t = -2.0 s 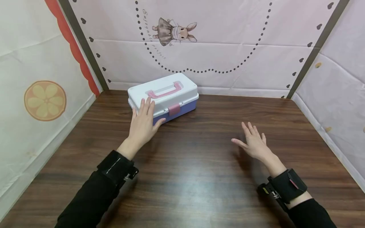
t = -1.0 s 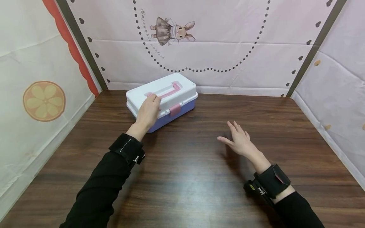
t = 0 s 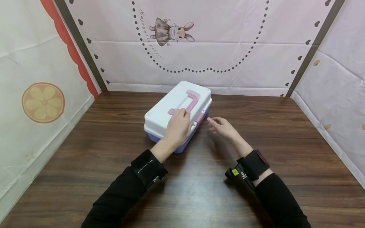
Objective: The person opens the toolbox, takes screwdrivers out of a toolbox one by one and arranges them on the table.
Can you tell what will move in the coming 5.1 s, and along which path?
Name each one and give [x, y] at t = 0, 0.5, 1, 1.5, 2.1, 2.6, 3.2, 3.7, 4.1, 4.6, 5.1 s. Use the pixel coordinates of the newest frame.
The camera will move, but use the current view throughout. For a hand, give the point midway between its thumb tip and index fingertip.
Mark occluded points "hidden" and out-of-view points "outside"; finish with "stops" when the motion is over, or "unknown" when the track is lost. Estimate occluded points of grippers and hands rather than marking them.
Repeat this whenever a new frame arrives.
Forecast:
white and purple toolbox: [179, 116] [185, 119] [193, 124] [196, 126] [196, 125] [195, 124] [193, 124] [192, 123] [193, 123] [189, 122] [180, 123]
left hand: [184, 119] [195, 123] [209, 133] [214, 137] [214, 137] [210, 127] [196, 118] [189, 115] [182, 111] [149, 105] [128, 107]
right hand: [202, 119] [201, 121] [210, 121] [213, 120] [216, 120] [220, 119] [211, 130] [210, 132] [212, 132] stops

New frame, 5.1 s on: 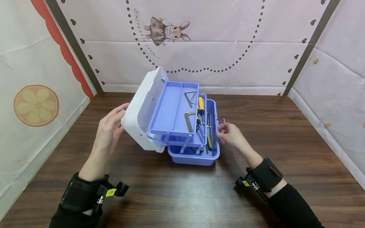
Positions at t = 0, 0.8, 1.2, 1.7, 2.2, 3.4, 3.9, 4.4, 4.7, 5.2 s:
white and purple toolbox: [177, 124] [174, 125] [173, 127] stops
left hand: [122, 108] [115, 123] [110, 138] [112, 150] [114, 151] [120, 119] stops
right hand: [210, 132] [211, 132] [211, 133] [213, 133] [213, 133] [213, 133] [206, 121] [185, 108] [175, 110] [169, 115]

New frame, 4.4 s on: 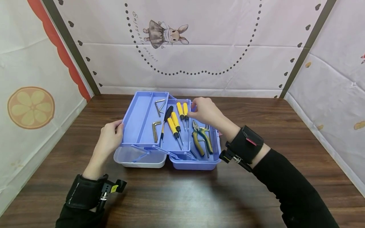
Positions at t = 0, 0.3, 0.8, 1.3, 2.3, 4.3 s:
right hand: [183, 111] [173, 113] [167, 118] [169, 120] [169, 117] unknown

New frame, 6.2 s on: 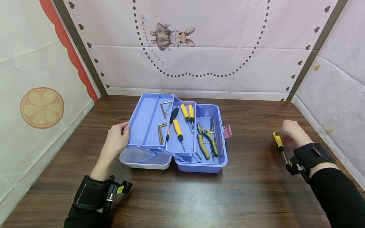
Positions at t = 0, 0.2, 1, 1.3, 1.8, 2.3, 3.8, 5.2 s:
yellow-handled screwdriver: [179, 133] [179, 133] [179, 133] [179, 133] [179, 133] [177, 130] [200, 112] [264, 126]

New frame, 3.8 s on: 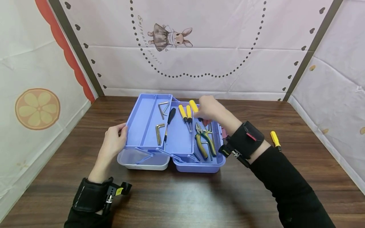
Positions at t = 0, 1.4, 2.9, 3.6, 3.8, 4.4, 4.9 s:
yellow-handled screwdriver: [197, 113] [262, 126] [269, 140] stops
right hand: [191, 117] [254, 129] [261, 141] [245, 128] [232, 124] [195, 113] [176, 112]

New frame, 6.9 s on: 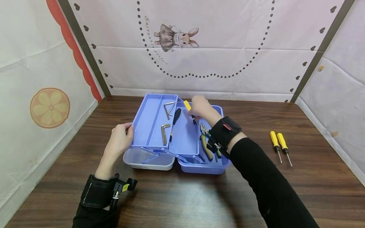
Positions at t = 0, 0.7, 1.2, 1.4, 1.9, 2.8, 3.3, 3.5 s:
yellow-handled screwdriver: [190, 111] [228, 99] [256, 111] [263, 119] [266, 132] [266, 138] stops
right hand: [184, 112] [221, 102] [250, 115] [256, 123] [259, 136] [259, 140] [261, 129] [256, 123]

